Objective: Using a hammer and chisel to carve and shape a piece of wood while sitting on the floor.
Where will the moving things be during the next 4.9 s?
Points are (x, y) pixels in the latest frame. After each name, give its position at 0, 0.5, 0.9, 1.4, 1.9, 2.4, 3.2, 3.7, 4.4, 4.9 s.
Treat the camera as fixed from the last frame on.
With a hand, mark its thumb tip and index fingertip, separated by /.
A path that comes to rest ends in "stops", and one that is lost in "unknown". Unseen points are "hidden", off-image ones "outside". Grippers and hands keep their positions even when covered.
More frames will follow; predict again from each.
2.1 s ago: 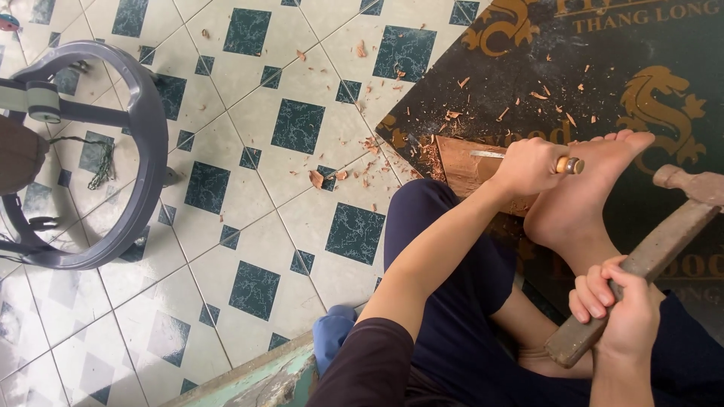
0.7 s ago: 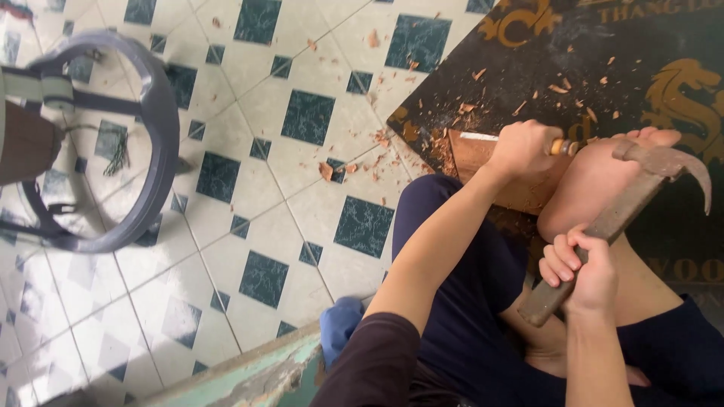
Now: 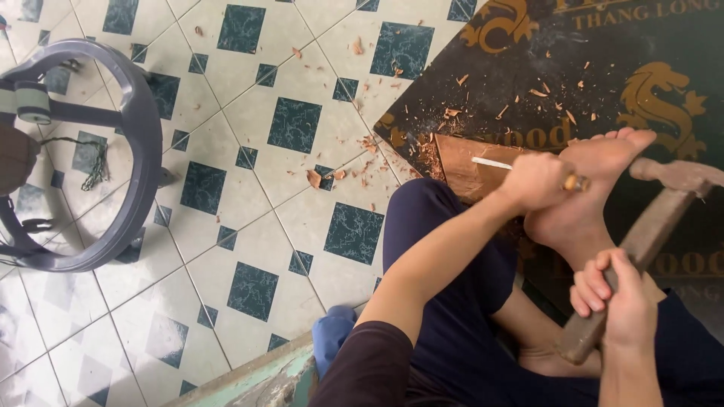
wooden-handled claw hammer: (637, 251) (670, 292) (705, 310) (701, 305) (698, 298) (698, 298) (696, 301) (698, 303) (698, 301) (690, 297)
wooden-handled chisel: (529, 173) (542, 181) (544, 185) (515, 161) (513, 158) (515, 154) (517, 142) (507, 162) (539, 177) (525, 166)
left hand: (577, 183)/(552, 183) (583, 197)/(556, 191) (582, 200)/(563, 195) (555, 176)/(542, 177) (550, 169)/(541, 173) (546, 165)/(532, 169) (555, 154)/(541, 160) (547, 167)/(536, 168) (570, 182)/(555, 182) (559, 173)/(549, 176)
right hand: (604, 250)/(598, 268) (628, 292)/(623, 307) (692, 286)/(682, 306) (673, 287)/(669, 312) (669, 284)/(662, 304) (669, 286)/(662, 307) (670, 283)/(667, 317) (677, 285)/(671, 308) (676, 284)/(670, 308) (674, 284)/(667, 302)

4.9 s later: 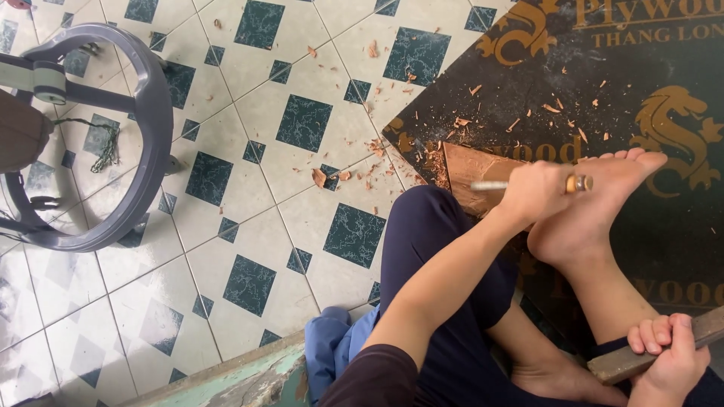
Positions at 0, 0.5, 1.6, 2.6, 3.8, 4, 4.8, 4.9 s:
left hand: (565, 194)/(555, 196) (570, 203)/(553, 207) (560, 178)/(552, 184) (578, 195)/(556, 198) (563, 174)/(557, 181) stops

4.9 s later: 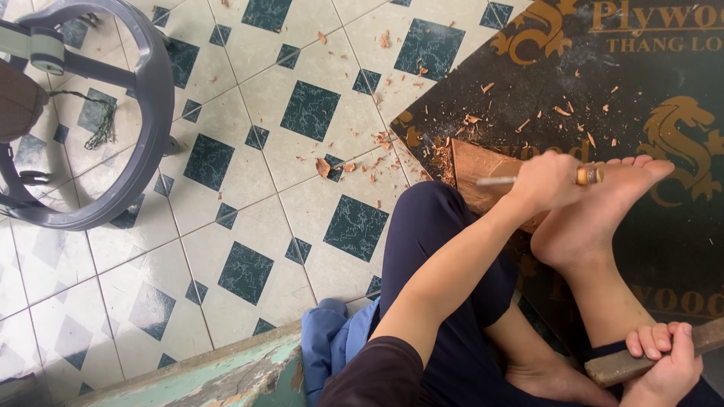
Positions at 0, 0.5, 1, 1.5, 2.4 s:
wooden-handled claw hammer: (692, 340) (689, 332) (690, 340) (692, 347) (547, 184)
wooden-handled chisel: (539, 179) (541, 179) (524, 155) (480, 159) (480, 150)
left hand: (581, 174)/(569, 180) (582, 181)/(570, 187) (566, 144)/(538, 161) (515, 142)/(486, 162) (518, 134)/(525, 131)
right hand: (679, 320)/(670, 333) (678, 319)/(668, 329) (680, 324)/(670, 332) (683, 329)/(673, 342) (549, 188)/(552, 191)

